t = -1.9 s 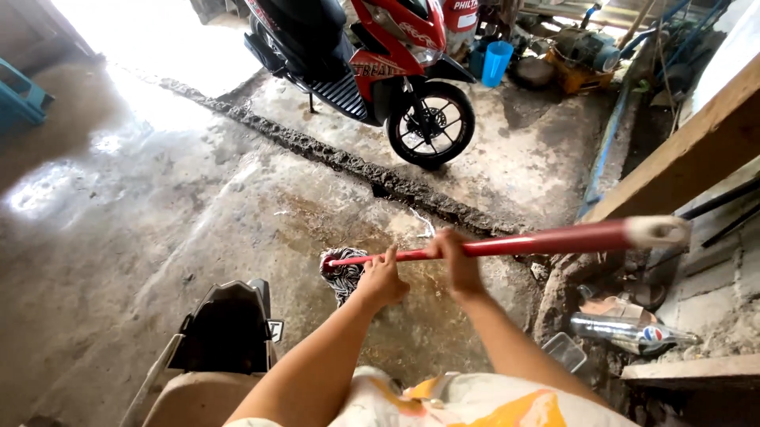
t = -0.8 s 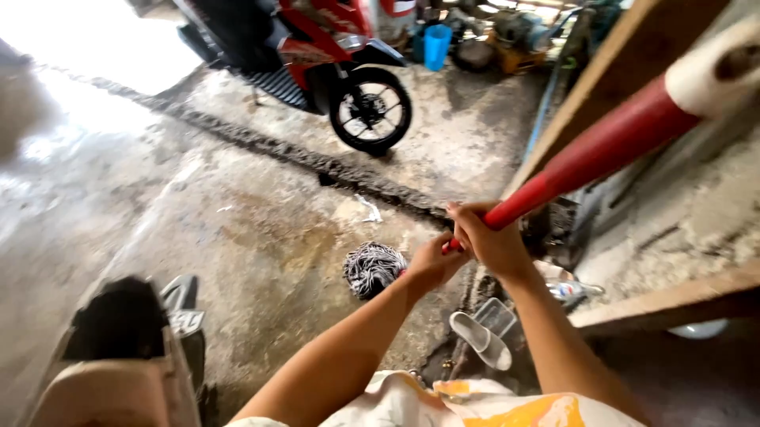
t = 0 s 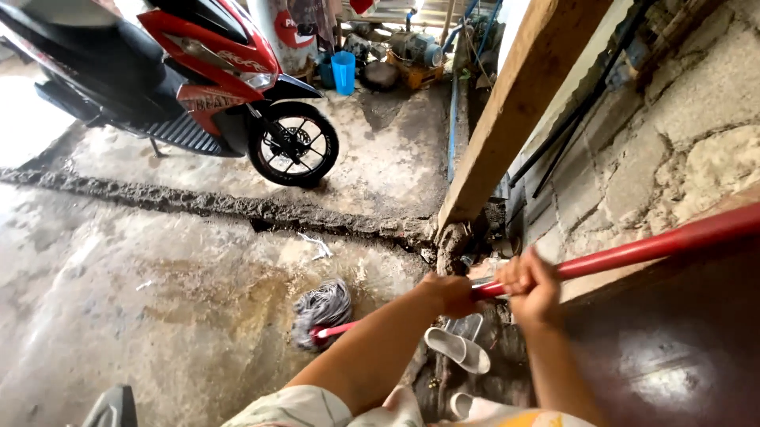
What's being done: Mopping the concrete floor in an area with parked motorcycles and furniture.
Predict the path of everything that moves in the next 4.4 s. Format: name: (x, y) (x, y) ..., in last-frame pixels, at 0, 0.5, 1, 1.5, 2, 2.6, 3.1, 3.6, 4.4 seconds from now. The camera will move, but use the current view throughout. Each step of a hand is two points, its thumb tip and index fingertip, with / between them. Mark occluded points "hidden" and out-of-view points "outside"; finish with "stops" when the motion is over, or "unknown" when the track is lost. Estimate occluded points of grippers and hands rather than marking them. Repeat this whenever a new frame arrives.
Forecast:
red-handled string mop: (484, 291) (396, 296) (337, 275) (385, 246) (499, 277) (518, 292) (398, 266) (293, 251) (396, 237)
left hand: (487, 310)/(467, 310) (386, 306)/(382, 306) (326, 292)/(327, 278) (375, 254)/(357, 250) (490, 287)/(474, 268) (490, 304)/(482, 298) (373, 284)/(370, 282) (284, 263)/(279, 261) (389, 243)/(393, 237)
right hand: (529, 252)/(528, 281) (421, 261)/(424, 282) (354, 243)/(360, 261) (431, 195)/(435, 224) (574, 243)/(574, 281) (600, 276)/(590, 303) (427, 238)/(438, 253) (302, 222)/(295, 231) (417, 211)/(408, 229)

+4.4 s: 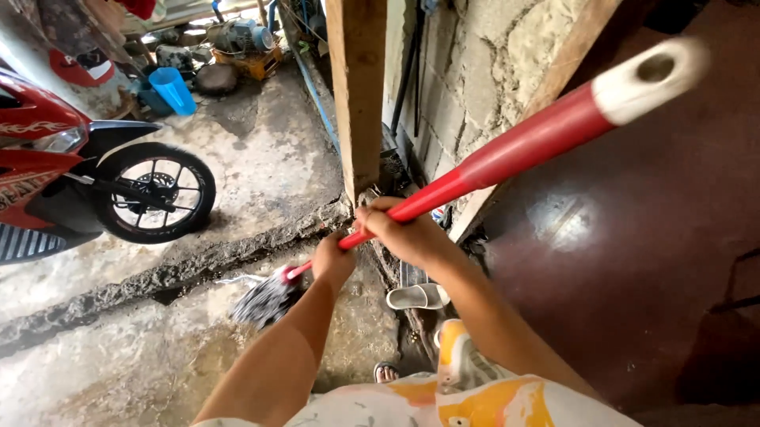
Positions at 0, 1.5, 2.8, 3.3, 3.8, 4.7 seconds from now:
red-handled string mop: (351, 241) (152, 153) (145, 201) outside outside outside
left hand: (346, 247)/(347, 240) (258, 132)/(259, 141) (174, 231)/(170, 235) outside outside outside
right hand: (361, 213)/(361, 233) outside (152, 31)/(159, 64) outside outside outside

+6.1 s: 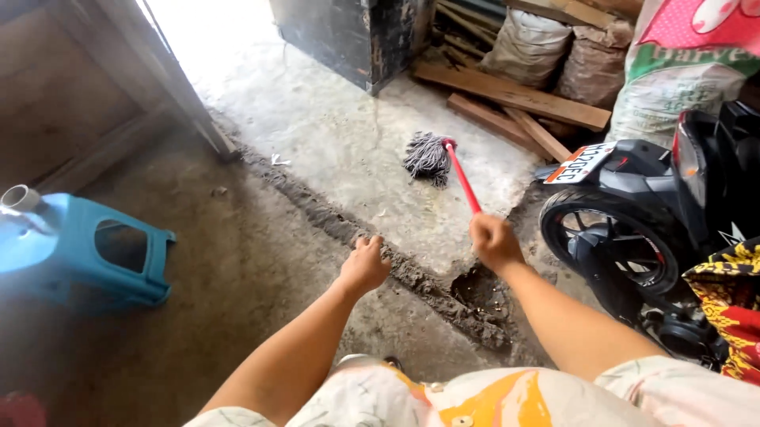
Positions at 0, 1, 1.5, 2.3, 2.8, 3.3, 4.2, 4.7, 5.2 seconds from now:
red-handled string mop: (461, 178) (619, 309) (606, 241) (489, 116) (497, 134) (589, 206) (460, 171) (405, 128) (406, 143)
left hand: (387, 264)/(376, 238) (645, 322)/(619, 313) (627, 309)/(622, 292) (492, 175)/(494, 168) (520, 197)/(524, 190) (717, 227)/(681, 219) (519, 214)/(512, 193) (398, 210)/(377, 195) (422, 200)/(401, 182)
right hand: (476, 220)/(476, 234) outside/(713, 382) (695, 314)/(675, 332) (502, 162)/(497, 154) (535, 209)/(532, 205) outside (552, 216)/(540, 213) (450, 160)/(448, 156) (470, 173)/(455, 167)

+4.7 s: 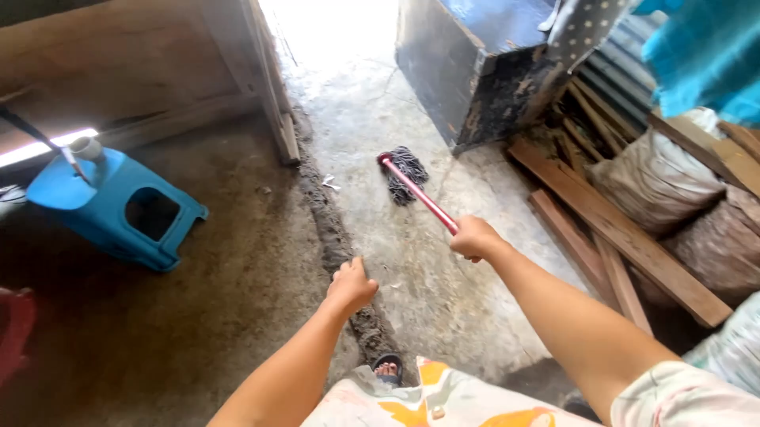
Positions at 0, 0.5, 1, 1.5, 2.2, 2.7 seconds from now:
red-handled string mop: (418, 195) (410, 212) (442, 303) (494, 308) (486, 171) (469, 145)
left hand: (375, 281)/(362, 254) (402, 281)/(391, 251) (534, 356)/(531, 317) (600, 313)/(607, 297) (570, 195)/(578, 181) (506, 202)/(484, 167)
right hand: (454, 247)/(455, 241) (469, 272)/(456, 257) outside/(563, 387) (695, 385)/(644, 352) (608, 210)/(574, 184) (497, 191)/(491, 180)

